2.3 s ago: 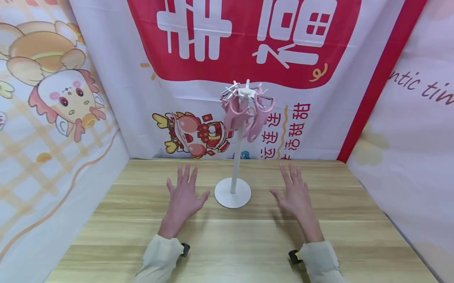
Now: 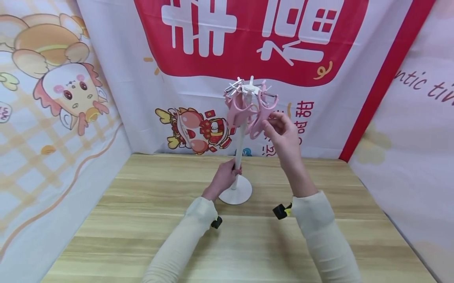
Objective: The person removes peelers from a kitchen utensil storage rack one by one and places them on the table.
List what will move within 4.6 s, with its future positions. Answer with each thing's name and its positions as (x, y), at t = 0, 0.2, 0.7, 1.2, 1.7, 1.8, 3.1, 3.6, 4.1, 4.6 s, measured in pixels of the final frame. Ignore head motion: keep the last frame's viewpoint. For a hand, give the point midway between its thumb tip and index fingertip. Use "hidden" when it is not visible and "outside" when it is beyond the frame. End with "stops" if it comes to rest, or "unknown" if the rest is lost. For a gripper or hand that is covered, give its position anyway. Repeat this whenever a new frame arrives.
pink peeler: (262, 117) (262, 117) (265, 116) (271, 117) (274, 133) (274, 137) (274, 189) (274, 206) (275, 217) (276, 220)
right hand: (261, 119) (258, 119) (263, 115) (266, 117) (269, 135) (269, 140) (271, 193) (272, 208) (274, 218) (274, 221)

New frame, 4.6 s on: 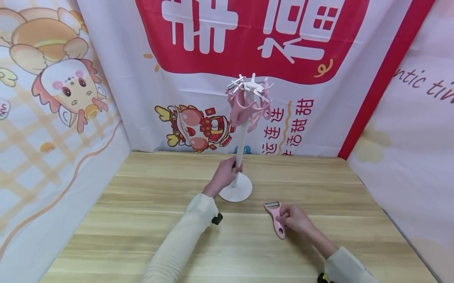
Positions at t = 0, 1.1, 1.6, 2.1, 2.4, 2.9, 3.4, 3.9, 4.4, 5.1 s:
pink peeler: (245, 112) (245, 112) (245, 112) (248, 111) (250, 111) (255, 107) (268, 122) (276, 150) (284, 174) (293, 194)
right hand: (274, 218) (264, 140) (259, 108) (259, 103) (261, 101) (264, 94) (271, 105) (271, 141) (278, 168) (288, 192)

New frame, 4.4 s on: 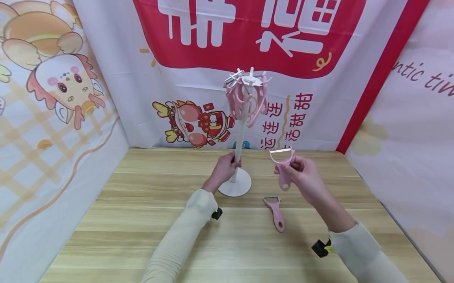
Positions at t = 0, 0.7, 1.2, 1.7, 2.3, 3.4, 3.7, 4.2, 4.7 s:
pink peeler: (283, 168) (292, 189) (297, 201) (296, 210) (297, 211) (298, 217) stops
right hand: (277, 163) (287, 187) (292, 197) (293, 205) (295, 209) (262, 143) (254, 119) (252, 106) (258, 102)

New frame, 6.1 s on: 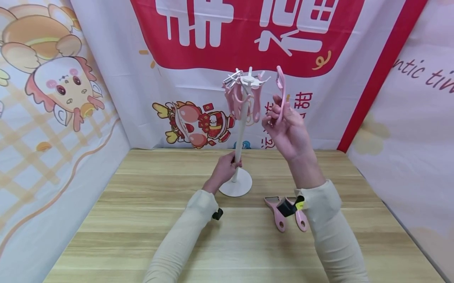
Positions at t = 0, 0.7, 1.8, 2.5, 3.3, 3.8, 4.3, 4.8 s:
pink peeler: (282, 97) (285, 116) (290, 145) (301, 169) (313, 194) (320, 204) (321, 210) (322, 211)
right hand: (276, 98) (280, 118) (284, 149) (296, 173) (307, 197) (312, 206) (318, 210) (320, 210)

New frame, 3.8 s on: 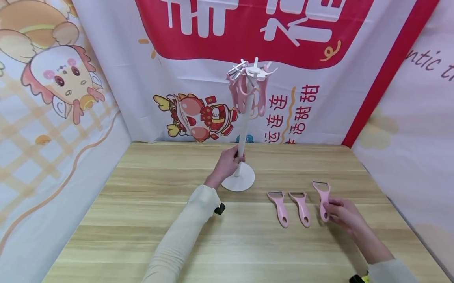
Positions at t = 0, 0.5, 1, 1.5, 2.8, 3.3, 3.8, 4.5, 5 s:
pink peeler: (262, 90) (262, 90) (262, 90) (262, 90) (262, 90) (262, 90) (264, 92) (267, 86) (270, 86)
right hand: (317, 203) (322, 207) (324, 207) (327, 209) (275, 122) (262, 98) (259, 95) (262, 89) (267, 88)

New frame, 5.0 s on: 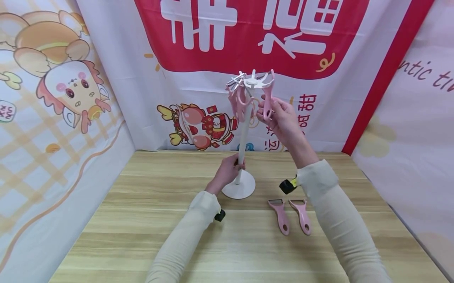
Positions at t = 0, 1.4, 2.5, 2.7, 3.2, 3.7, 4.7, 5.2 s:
pink peeler: (267, 95) (299, 126) (324, 162) (330, 170) (341, 182) (348, 197) (349, 216) (349, 217)
right hand: (264, 97) (291, 130) (319, 165) (326, 171) (336, 184) (343, 196) (341, 214) (343, 216)

